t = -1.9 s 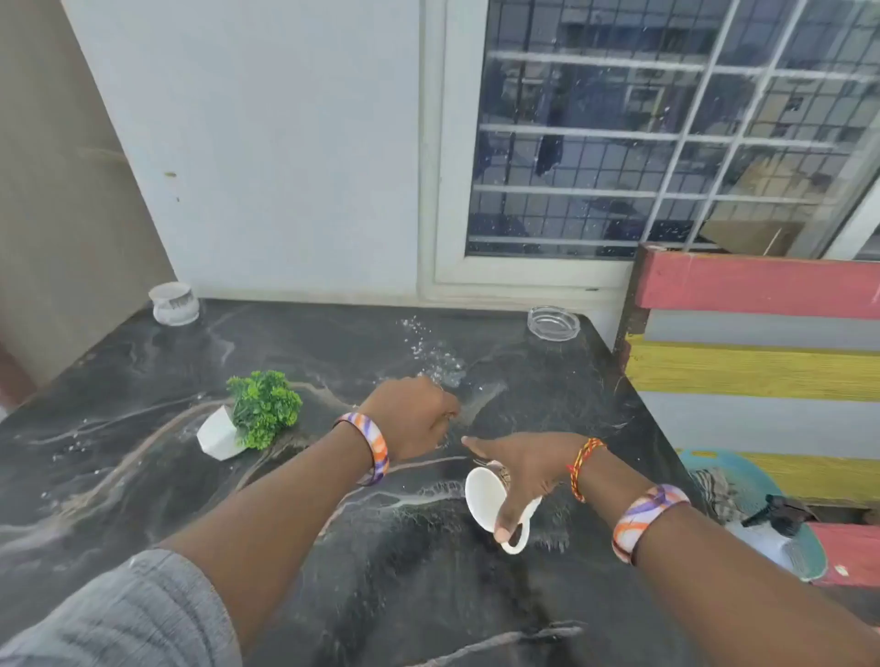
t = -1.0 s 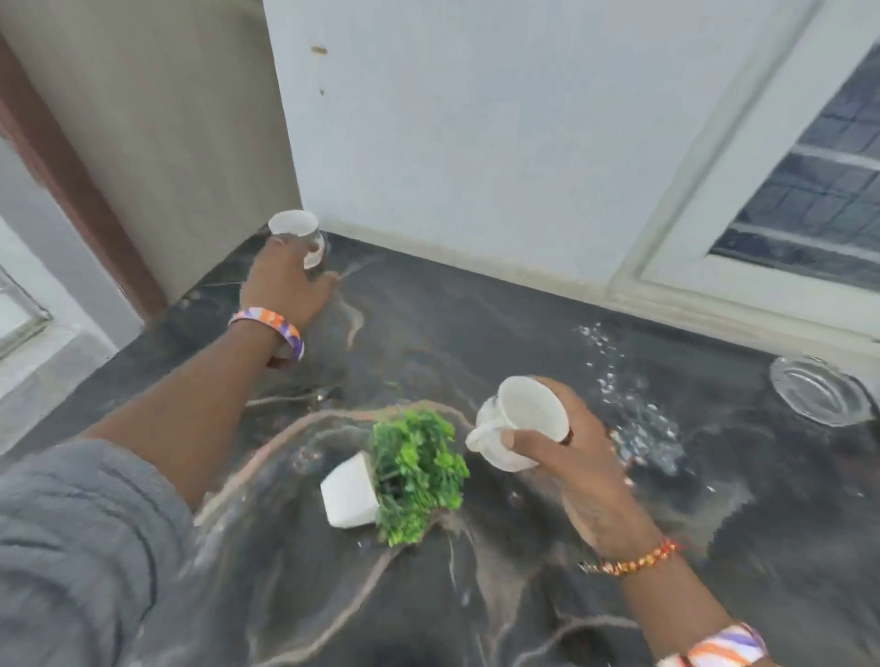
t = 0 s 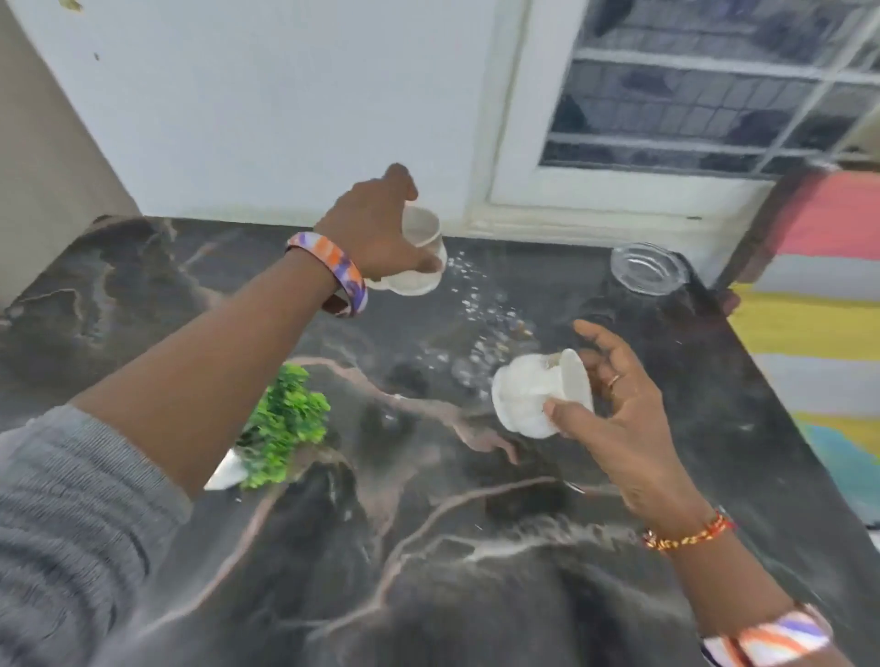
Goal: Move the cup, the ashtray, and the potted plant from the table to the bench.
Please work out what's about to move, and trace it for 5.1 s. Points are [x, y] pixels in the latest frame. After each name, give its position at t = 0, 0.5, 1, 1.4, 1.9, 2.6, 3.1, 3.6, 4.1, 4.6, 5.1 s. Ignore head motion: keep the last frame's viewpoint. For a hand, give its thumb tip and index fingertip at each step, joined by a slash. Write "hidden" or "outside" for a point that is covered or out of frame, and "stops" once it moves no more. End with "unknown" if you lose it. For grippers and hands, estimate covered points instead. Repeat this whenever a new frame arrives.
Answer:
white ceramic cup: [542, 393] outside outside outside outside stops
white ceramic cup: [415, 253] outside outside outside outside outside stops
clear glass ashtray: [649, 270] [649, 270] [649, 270] [649, 270] [649, 270] [649, 270] [649, 270] [649, 270] [649, 270] [650, 260] [511, 340]
left hand: [441, 259]/[412, 197] outside outside outside outside outside outside outside [686, 284]/[679, 298] [637, 232]/[648, 246] [419, 305]/[422, 306]
right hand: [537, 410]/[565, 325] outside outside outside outside outside outside outside [719, 291]/[709, 283] [663, 281]/[666, 281] [531, 359]/[529, 360]

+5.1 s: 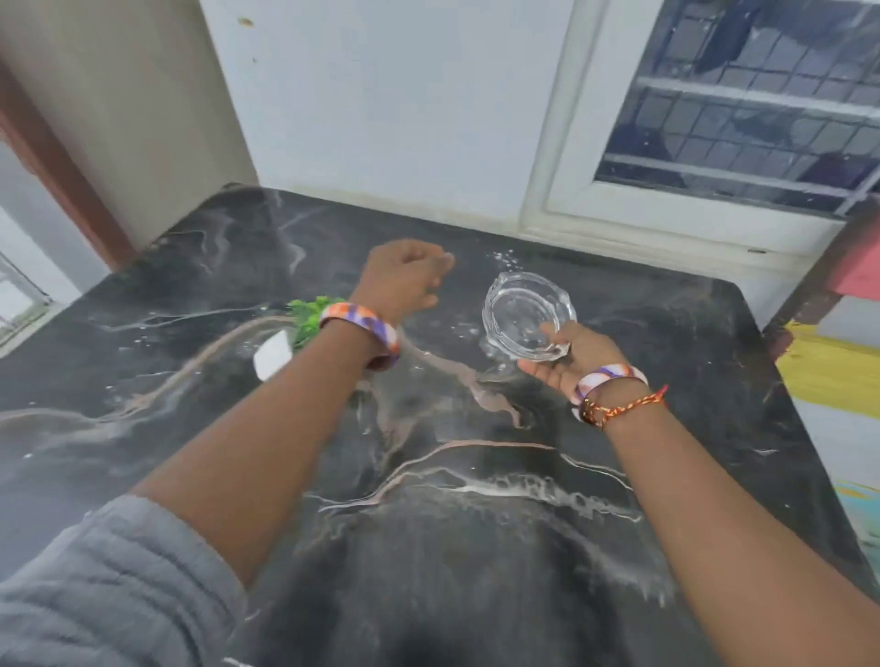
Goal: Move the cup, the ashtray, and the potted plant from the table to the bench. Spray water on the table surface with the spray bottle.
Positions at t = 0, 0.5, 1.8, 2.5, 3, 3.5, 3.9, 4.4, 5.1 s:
clear glass ashtray: [528, 316] [489, 369] outside outside outside stops
small green plant in white pot: [296, 334] [329, 343] outside outside stops
left hand: [448, 261]/[449, 260] [305, 385]/[307, 324] outside outside outside outside outside outside outside
right hand: [543, 336]/[540, 334] [503, 390]/[498, 384] outside outside outside outside outside outside outside

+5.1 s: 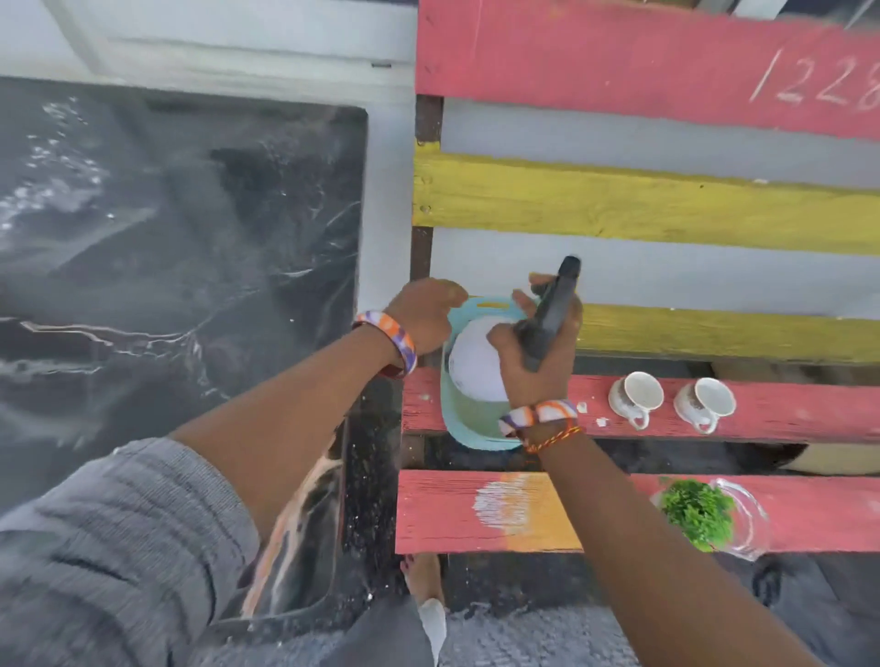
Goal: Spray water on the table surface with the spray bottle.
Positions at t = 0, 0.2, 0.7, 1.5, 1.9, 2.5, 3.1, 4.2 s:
white spray bottle with black trigger: [502, 347] [477, 331] [329, 288] [140, 200] [104, 296] outside outside outside
left hand: [451, 315]/[462, 297] [376, 286]/[410, 275] [73, 225]/[135, 210] outside outside outside outside outside
right hand: [498, 328]/[531, 283] [493, 258]/[513, 215] [277, 31]/[260, 97] [24, 38]/[40, 80] outside outside outside outside

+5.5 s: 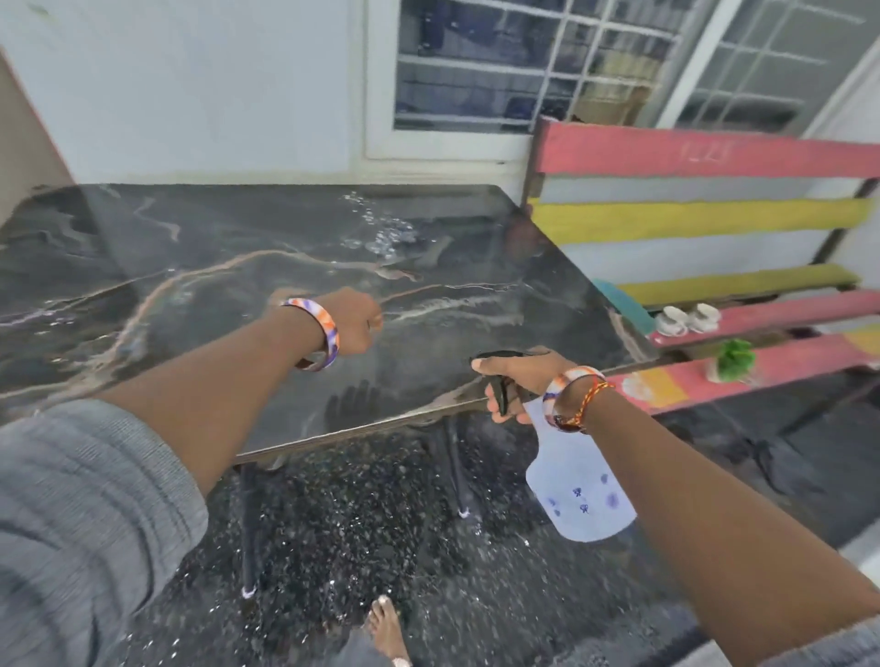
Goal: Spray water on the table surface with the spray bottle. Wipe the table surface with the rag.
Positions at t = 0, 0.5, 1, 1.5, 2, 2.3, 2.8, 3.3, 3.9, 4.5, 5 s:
white spray bottle with black trigger: [573, 465] [670, 413] [690, 312] [643, 300] [625, 324] stops
black and white checkered rag: hidden [596, 310] [596, 310] [596, 310] [588, 317] [601, 307] [629, 231] [624, 212] [591, 204] [592, 160] [631, 156]
left hand: [362, 327]/[374, 332] [517, 279]/[519, 288] [596, 246]/[596, 251] [593, 297]/[596, 301] [582, 332]/[574, 335] [588, 308]/[588, 314] [622, 204]/[645, 206] [618, 185]/[606, 176] [609, 135]/[609, 135] [601, 100]/[581, 116] [661, 90]/[653, 101]
right hand: [472, 365]/[488, 389] [610, 362]/[612, 365] [678, 279]/[661, 276] [646, 289]/[637, 281] [639, 316]/[621, 304] [654, 306]/[640, 292] [642, 232]/[636, 206] [657, 153]/[699, 163] [657, 158]/[655, 154] [661, 76]/[648, 85] [671, 39]/[662, 59]

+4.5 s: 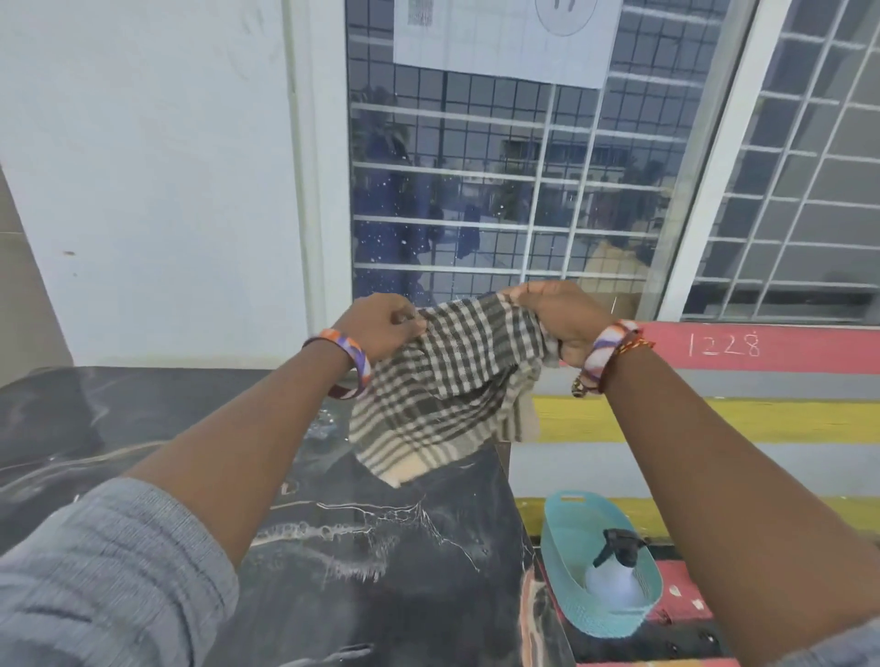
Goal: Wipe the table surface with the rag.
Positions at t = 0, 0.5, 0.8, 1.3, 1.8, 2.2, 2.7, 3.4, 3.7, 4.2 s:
black and white checkered rag: [447, 378] [473, 380] [436, 376] [398, 364] [443, 360] [452, 373] [446, 344] [410, 323] [419, 363] [383, 378]
left hand: [431, 321]/[416, 335] [468, 317]/[459, 328] [414, 232]/[405, 276] [444, 248]/[392, 258] [361, 330]/[350, 329] [333, 312]/[332, 329] [442, 173]/[450, 156] [422, 209]/[424, 203] [357, 249]/[346, 255] [335, 282]/[321, 289]
right hand: [509, 295]/[493, 304] [489, 265]/[486, 283] [467, 329]/[502, 334] [483, 246]/[474, 265] [522, 191]/[507, 218] [596, 206]/[567, 229] [504, 131]/[494, 137] [475, 322]/[477, 334] [479, 260]/[468, 258] [446, 300]/[440, 320]

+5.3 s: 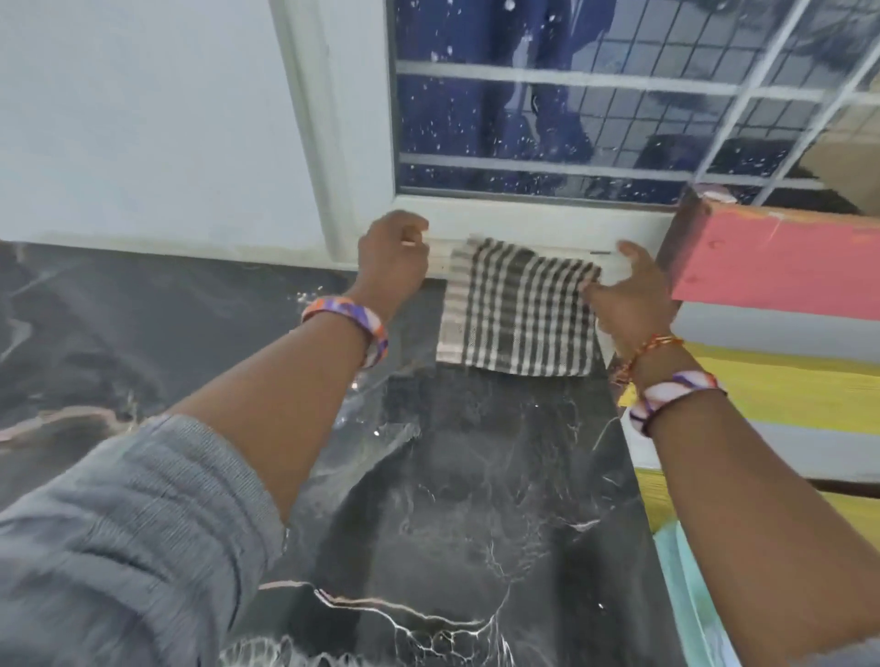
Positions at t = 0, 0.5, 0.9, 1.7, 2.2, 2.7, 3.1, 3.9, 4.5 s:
black and white checkered rag: [520, 309] [468, 305] [210, 356] [556, 369] [214, 442] [212, 361] [214, 328] [282, 296] [327, 346]
left hand: [414, 245]/[423, 231] [248, 288]/[257, 275] [153, 278]/[171, 273] [346, 311]/[355, 304] [181, 335]/[192, 341] [194, 304]/[209, 347] [234, 227]/[263, 258] [176, 194]/[212, 201] [215, 294]/[228, 294]
right hand: [581, 276]/[612, 244] [426, 285]/[483, 277] [166, 358]/[179, 323] [533, 354]/[565, 335] [187, 420]/[210, 392] [214, 329]/[178, 326] [183, 287]/[202, 258] [369, 257]/[356, 237] [387, 323]/[413, 316]

